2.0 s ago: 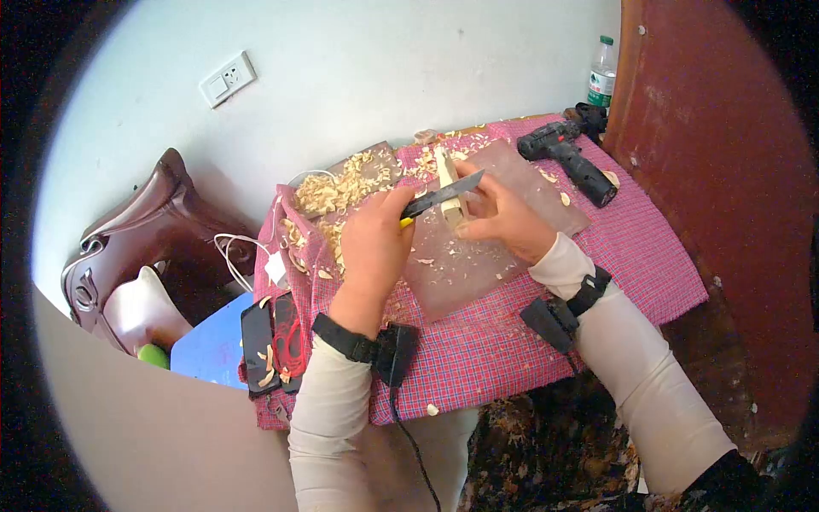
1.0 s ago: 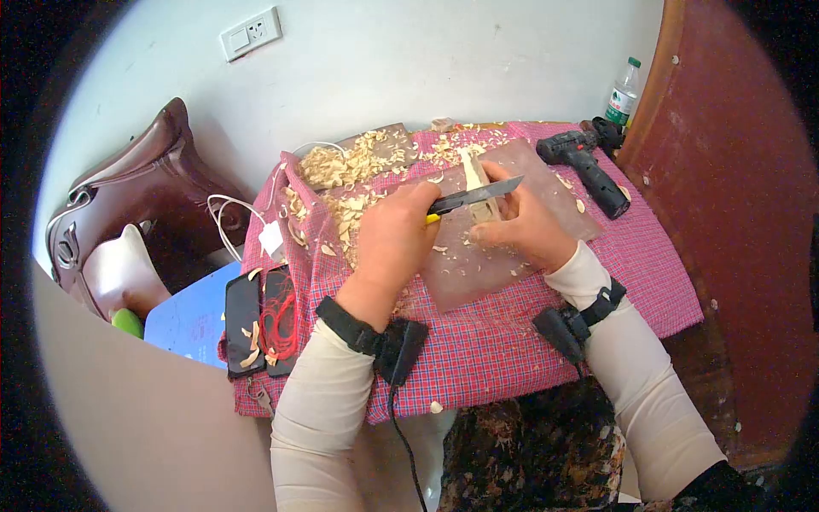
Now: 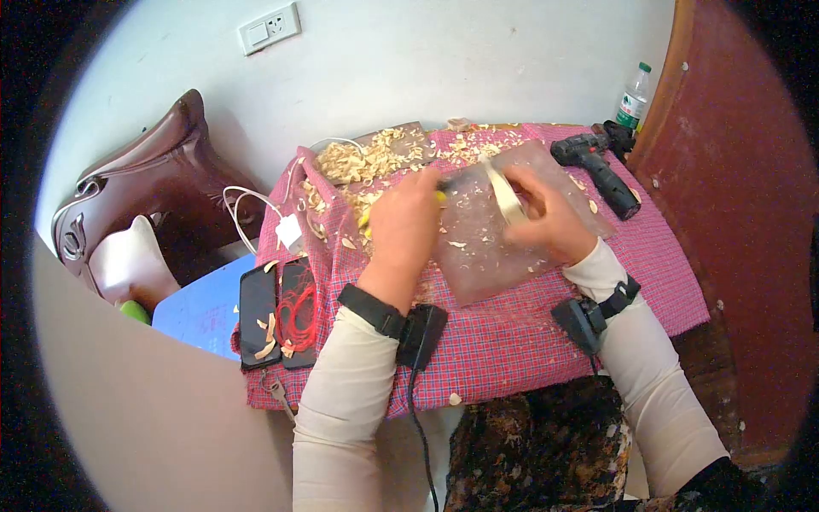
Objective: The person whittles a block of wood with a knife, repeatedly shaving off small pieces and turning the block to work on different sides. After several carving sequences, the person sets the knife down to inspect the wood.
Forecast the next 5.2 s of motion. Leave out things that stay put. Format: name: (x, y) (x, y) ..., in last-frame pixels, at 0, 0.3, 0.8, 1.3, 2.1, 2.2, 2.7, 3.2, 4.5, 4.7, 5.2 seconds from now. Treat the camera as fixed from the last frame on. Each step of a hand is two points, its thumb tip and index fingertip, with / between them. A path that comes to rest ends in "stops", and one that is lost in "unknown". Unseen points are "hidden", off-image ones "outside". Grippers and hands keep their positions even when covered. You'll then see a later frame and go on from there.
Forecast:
yellow and black utility knife: (448, 186) (439, 177) (460, 193) (452, 191) (437, 178) (463, 196) (387, 177) (455, 198) (450, 189) (399, 172) (453, 193)
pale wooden block: (507, 196) (506, 187) (502, 193) (501, 195) (502, 193) (501, 194) (492, 228) (497, 195) (505, 207) (494, 219) (497, 199)
left hand: (429, 193)/(427, 186) (423, 187)/(421, 169) (441, 205)/(439, 194) (429, 195)/(429, 189) (413, 191)/(415, 180) (443, 203)/(444, 186) (384, 186)/(381, 179) (445, 204)/(444, 193) (431, 197)/(430, 182) (395, 189)/(392, 179) (438, 202)/(436, 193)
right hand: (503, 235)/(495, 171) (498, 228)/(497, 165) (498, 235)/(493, 171) (501, 239)/(489, 183) (494, 239)/(501, 167) (489, 237)/(505, 163) (494, 281)/(486, 186) (493, 240)/(492, 177) (506, 243)/(487, 183) (502, 276)/(478, 190) (498, 247)/(485, 182)

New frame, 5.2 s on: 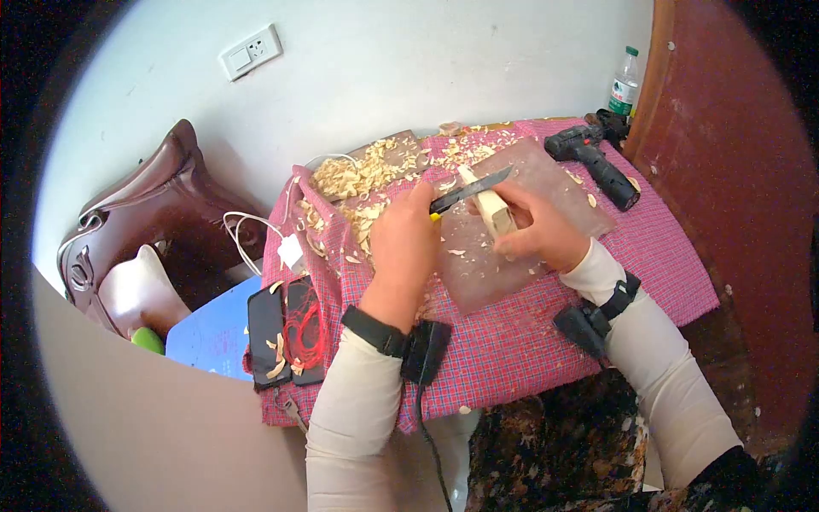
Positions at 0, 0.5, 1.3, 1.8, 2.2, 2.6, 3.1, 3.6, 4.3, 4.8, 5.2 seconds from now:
yellow and black utility knife: (445, 202) (456, 208) (459, 209) (395, 188) (451, 208) (397, 187) (444, 203) (420, 190) (447, 203) (394, 186) (450, 209)
pale wooden block: (489, 205) (492, 190) (490, 194) (482, 232) (487, 205) (484, 233) (489, 202) (490, 206) (493, 205) (491, 209) (494, 195)
left hand: (431, 213)/(428, 204) (445, 216)/(442, 202) (443, 218)/(444, 205) (393, 209)/(388, 201) (439, 217)/(438, 202) (392, 205)/(389, 194) (435, 210)/(433, 198) (411, 208)/(404, 196) (432, 208)/(431, 198) (384, 203)/(383, 198) (436, 214)/(437, 203)
right hand: (493, 254)/(476, 188) (496, 244)/(488, 170) (486, 245)/(494, 170) (496, 281)/(481, 191) (488, 252)/(489, 174) (495, 286)/(477, 196) (492, 248)/(483, 180) (496, 263)/(479, 184) (502, 251)/(480, 192) (498, 273)/(483, 186) (491, 244)/(500, 165)

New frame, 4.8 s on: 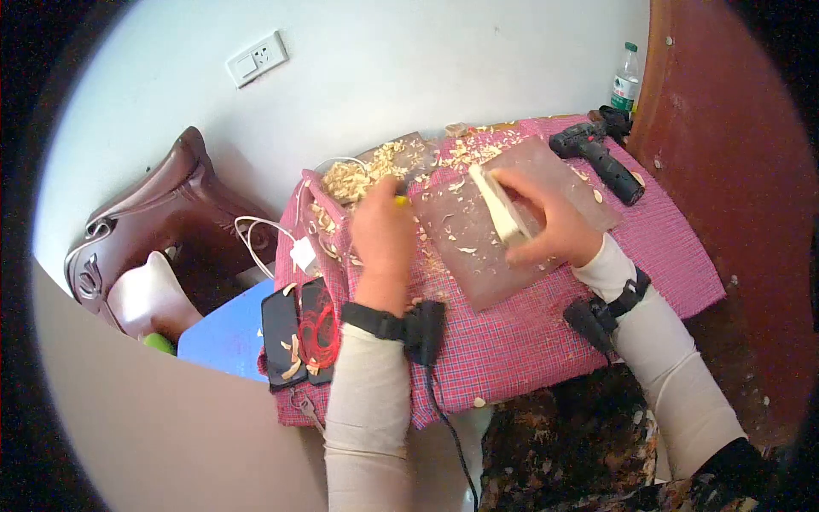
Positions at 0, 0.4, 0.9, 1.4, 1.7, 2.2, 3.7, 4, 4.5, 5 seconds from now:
yellow and black utility knife: (404, 187) (460, 208) (451, 205) (423, 195) (451, 202) (452, 202) (450, 178) (452, 175) (473, 194) (476, 197)
pale wooden block: (500, 207) (502, 193) (502, 200) (506, 220) (500, 201) (500, 207) (519, 177) (540, 174) (522, 168) (517, 191)
left hand: (395, 204)/(394, 199) (447, 214)/(447, 203) (437, 211)/(439, 198) (415, 206)/(418, 196) (441, 208)/(442, 195) (441, 204)/(436, 195) (470, 185)/(454, 175) (475, 177)/(468, 177) (489, 192)/(479, 192) (474, 201)/(472, 189)
right hand: (509, 269)/(492, 185) (501, 241)/(507, 164) (502, 244)/(508, 167) (515, 270)/(504, 183) (499, 247)/(501, 172) (503, 256)/(495, 178) (528, 218)/(507, 159) (545, 183)/(521, 149) (533, 204)/(513, 149) (534, 224)/(503, 175)

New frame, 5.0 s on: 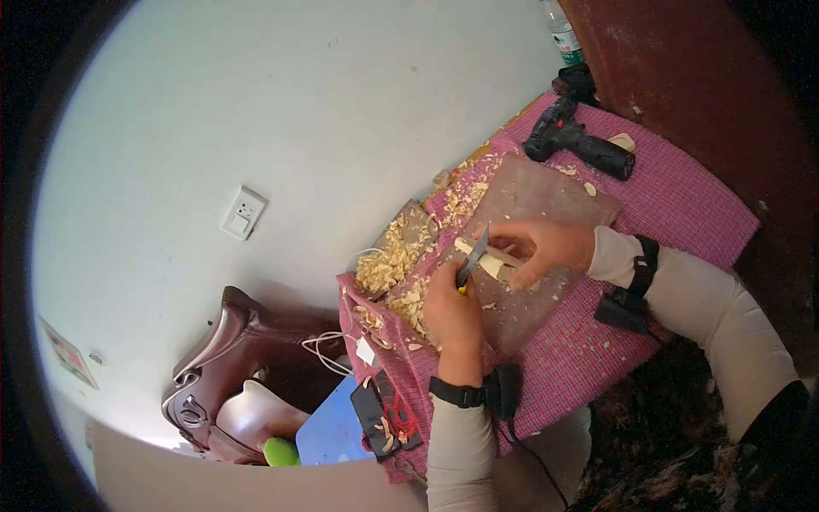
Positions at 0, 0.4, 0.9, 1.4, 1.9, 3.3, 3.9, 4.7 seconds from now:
yellow and black utility knife: (466, 270) (463, 271) (459, 272) (458, 271) (457, 270) (422, 274) (453, 270) (453, 268)
left hand: (466, 274)/(459, 266) (460, 272)/(452, 259) (455, 267)/(450, 263) (456, 272)/(447, 261) (455, 273)/(447, 261) (433, 272)/(423, 272) (456, 269)/(447, 264) (452, 268)/(444, 258)
right hand: (513, 288)/(475, 246) (513, 287)/(477, 251) (512, 288)/(473, 248) (512, 286)/(473, 254) (510, 290)/(471, 253) (523, 307)/(479, 246) (516, 296)/(479, 241) (518, 298)/(476, 241)

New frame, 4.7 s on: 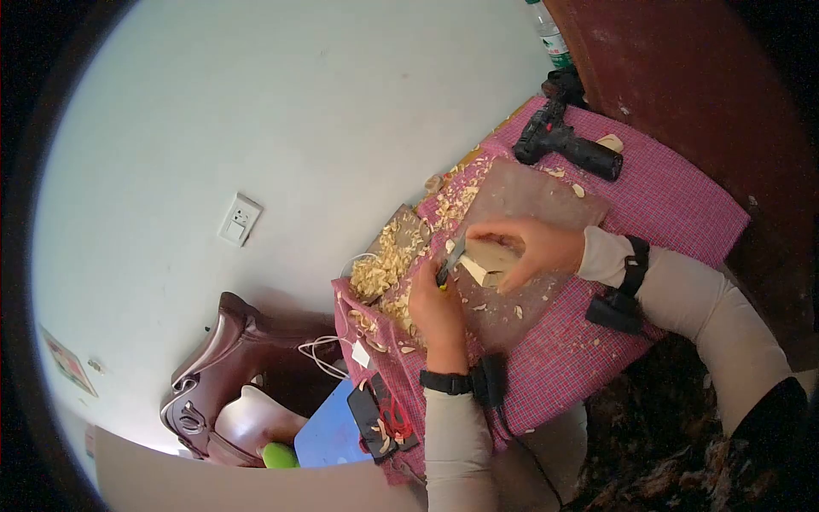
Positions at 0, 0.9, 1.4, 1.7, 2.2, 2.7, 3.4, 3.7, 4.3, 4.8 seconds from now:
yellow and black utility knife: (444, 271) (445, 270) (380, 292) (461, 275) (405, 280) (465, 300) (474, 433) (517, 501) (624, 466) (564, 357)
pale wooden block: (484, 261) (483, 258) (485, 269) (486, 244) (489, 277) (492, 267) (664, 475) (695, 494) (720, 457) (635, 340)
left hand: (443, 271)/(435, 261) (443, 273)/(436, 264) (384, 280)/(379, 282) (455, 279)/(453, 265) (410, 276)/(402, 279) (463, 300)/(455, 292) (485, 435)/(468, 427) (532, 499)/(509, 498) (636, 469)/(605, 469) (572, 365)/(558, 360)
right hand: (507, 299)/(465, 244) (505, 290)/(465, 241) (520, 301)/(464, 246) (508, 285)/(471, 218) (515, 317)/(468, 257) (518, 316)/(474, 236) outside/(630, 422) unknown

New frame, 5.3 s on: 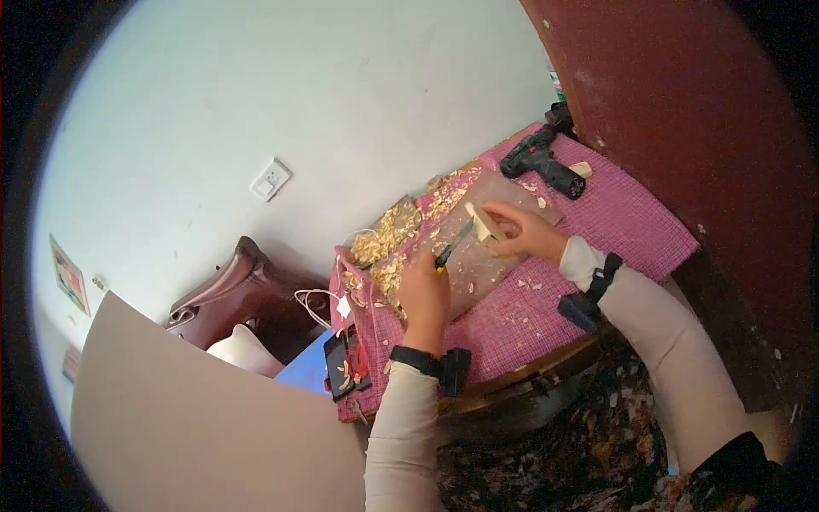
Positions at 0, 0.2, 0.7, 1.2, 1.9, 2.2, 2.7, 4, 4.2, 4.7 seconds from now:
yellow and black utility knife: (444, 256) (442, 270) (442, 268) (417, 248) (417, 250) (384, 253) (419, 252) (395, 249) (417, 248) (419, 249)
pale wooden block: (484, 224) (490, 225) (486, 231) (430, 230) (433, 237) (428, 245) (434, 238) (431, 245) (437, 239) (438, 237)
left hand: (439, 264)/(433, 264) (441, 278)/(433, 277) (442, 268)/(434, 265) (415, 249)/(411, 240) (415, 253)/(411, 243) (392, 259)/(386, 256) (417, 256)/(412, 245) (399, 261)/(393, 250) (413, 258)/(409, 245) (414, 255)/(409, 245)
right hand: (492, 256)/(480, 210) (497, 253)/(491, 211) (489, 262)/(479, 215) (438, 253)/(421, 206) (433, 258)/(424, 219) (442, 274)/(417, 230) (438, 264)/(425, 220) (438, 269)/(422, 226) (441, 264)/(429, 218) (445, 261)/(430, 216)

